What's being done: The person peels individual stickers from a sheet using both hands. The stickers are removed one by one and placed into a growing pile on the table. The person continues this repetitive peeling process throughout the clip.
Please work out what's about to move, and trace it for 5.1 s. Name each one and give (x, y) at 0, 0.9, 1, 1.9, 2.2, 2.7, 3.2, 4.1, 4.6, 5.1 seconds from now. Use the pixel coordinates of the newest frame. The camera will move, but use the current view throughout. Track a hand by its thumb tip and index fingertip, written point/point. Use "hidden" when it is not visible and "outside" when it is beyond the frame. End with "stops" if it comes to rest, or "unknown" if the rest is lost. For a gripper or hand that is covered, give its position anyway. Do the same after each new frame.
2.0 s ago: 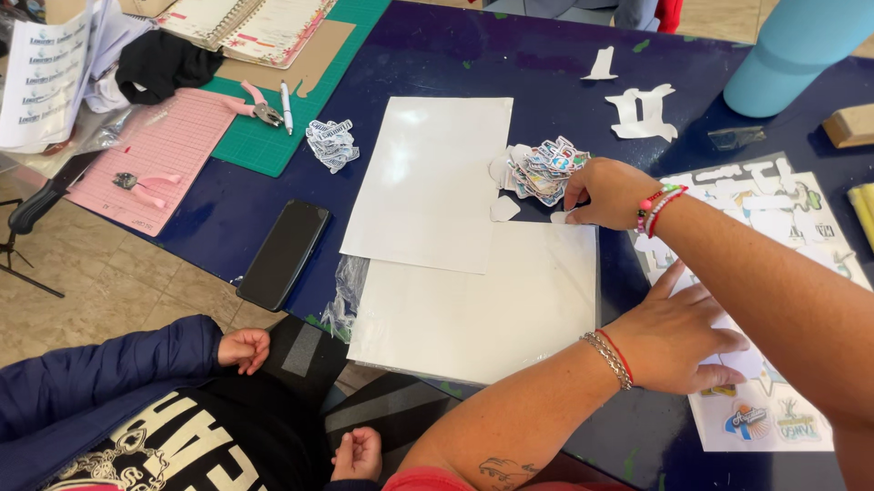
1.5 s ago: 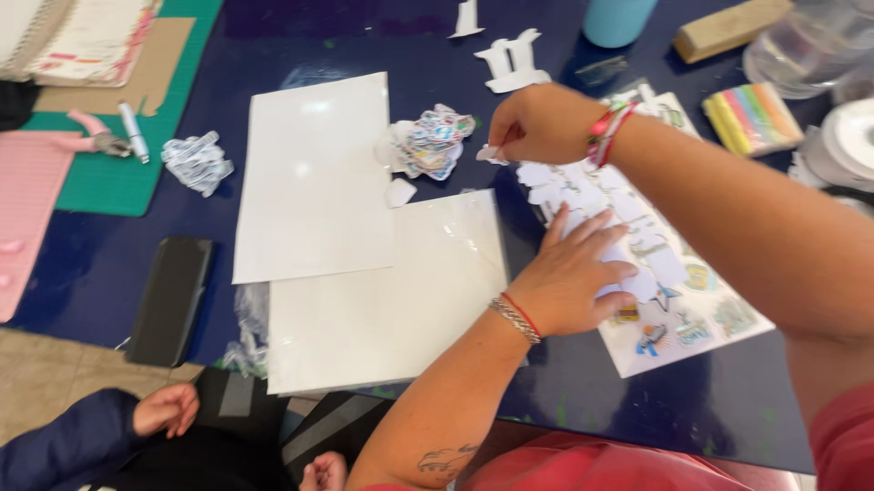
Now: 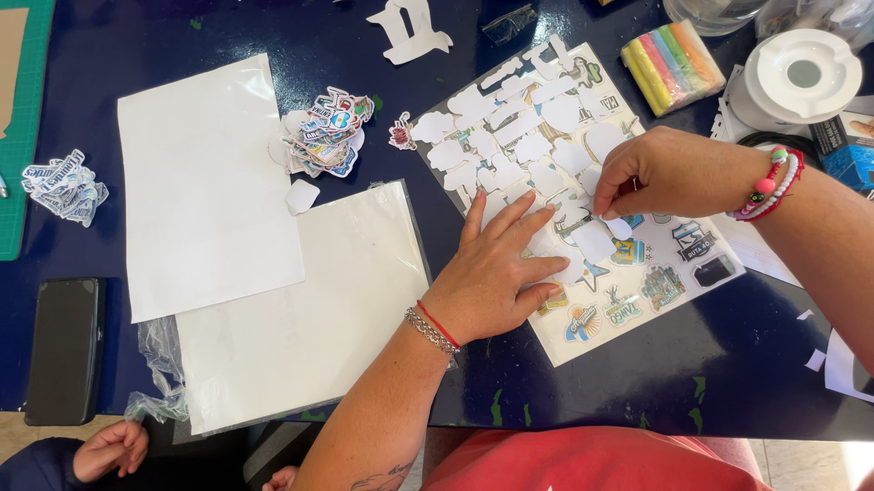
rounded white-backed sticker: hidden hidden hidden hidden hidden hidden hidden (659, 191) (640, 221) (609, 257)
left hand: (559, 296)/(563, 272) (562, 297)/(564, 276) (561, 297)/(564, 277) (558, 293)/(557, 273) (553, 290)/(549, 274) (541, 284)/(533, 250) (541, 283)/(529, 247) (542, 267)/(542, 233) (538, 262)/(539, 256) (538, 268)/(548, 254)
right hand: (601, 218)/(591, 211) (597, 217)/(592, 206) (598, 214)/(602, 189) (600, 215)/(621, 188) (620, 232)/(635, 207) (385, 160)/(354, 136) (351, 135)/(337, 126) (675, 197)/(658, 181) (656, 217)/(646, 207) (639, 258)/(626, 239)

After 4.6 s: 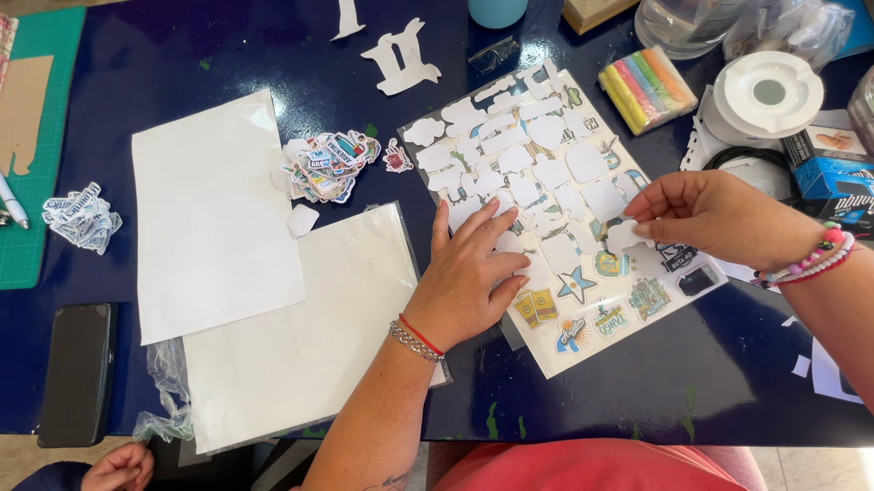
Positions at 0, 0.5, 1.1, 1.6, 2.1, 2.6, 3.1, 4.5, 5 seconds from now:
rounded white-backed sticker: (624, 236) (593, 272) (535, 319) (533, 321) (530, 321) (527, 304) stops
left hand: (522, 279)/(524, 272) (522, 284)/(533, 270) (520, 302)/(531, 274) (520, 302)/(531, 276) (524, 300)/(535, 276) (530, 327)/(528, 273) (516, 326)/(510, 256) (524, 315)/(528, 257) (525, 315)/(528, 258)
right hand: (639, 232)/(630, 222) (622, 273)/(609, 254) (561, 317)/(549, 297) (551, 319)/(543, 294) (547, 316)/(545, 281) (569, 307)/(572, 263) (368, 176)/(346, 153) (615, 275)/(604, 251) (600, 277)/(594, 264)

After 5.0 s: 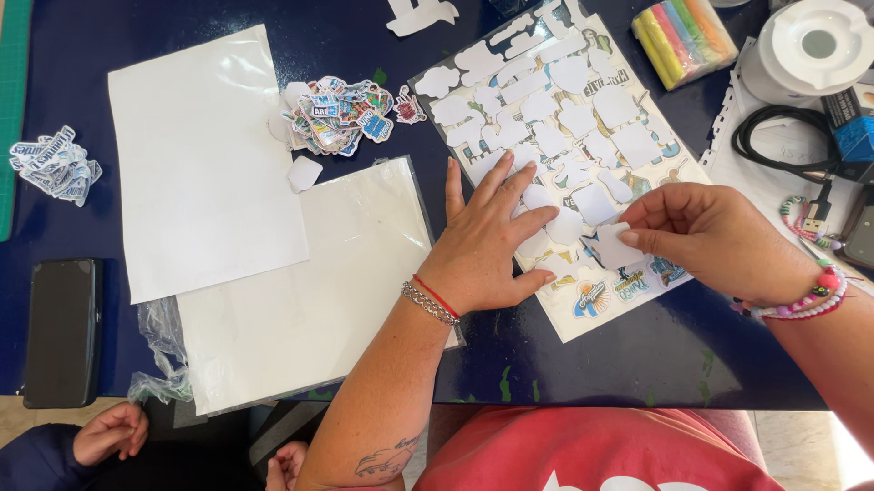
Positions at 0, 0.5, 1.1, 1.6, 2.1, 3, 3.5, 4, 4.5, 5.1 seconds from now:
squarish white-backed sticker: (617, 245) (615, 249) (617, 251) (605, 243) (590, 240) (580, 241) (575, 240) (576, 237) (580, 237) (584, 231)
left hand: (548, 280)/(553, 218) (547, 284)/(551, 223) (548, 283)/(552, 228) (600, 251)/(597, 227) (567, 245)/(573, 222) (559, 245)/(572, 234) (556, 250)/(568, 239) (559, 251)/(570, 236) (561, 252)/(572, 239) (567, 244)/(581, 222)
right hand: (631, 239)/(624, 225) (629, 242)/(620, 228) (630, 244)/(623, 230) (617, 245)/(611, 229) (604, 261)/(617, 252) (597, 270)/(612, 259) (586, 264)/(607, 253) stops

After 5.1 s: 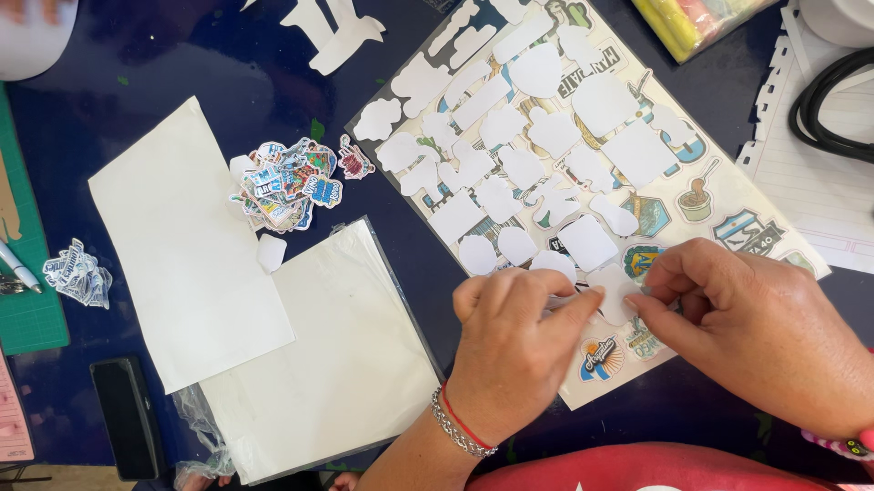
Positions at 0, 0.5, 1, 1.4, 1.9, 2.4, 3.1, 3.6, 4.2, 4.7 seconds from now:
scalloped white-backed sticker: hidden hidden hidden hidden (348, 166) (541, 119) (836, 178) (850, 189) (656, 281) (650, 288)
left hand: (584, 323)/(601, 297) (618, 352)/(614, 301) (641, 364)/(625, 319) (657, 368)/(628, 310) (629, 333)/(648, 312) (614, 307)/(611, 276) (624, 309)/(616, 282) (607, 315)/(590, 289) (607, 317)/(589, 295) (604, 323)/(587, 295)
right hand: (632, 307)/(667, 293) (653, 287)/(684, 259) (706, 252)/(712, 245) (589, 246)/(581, 225) (357, 182)/(348, 150) (569, 145)/(547, 124) (829, 213)/(837, 187) (854, 202)/outside (678, 284)/(668, 266) (664, 288)/(662, 271)

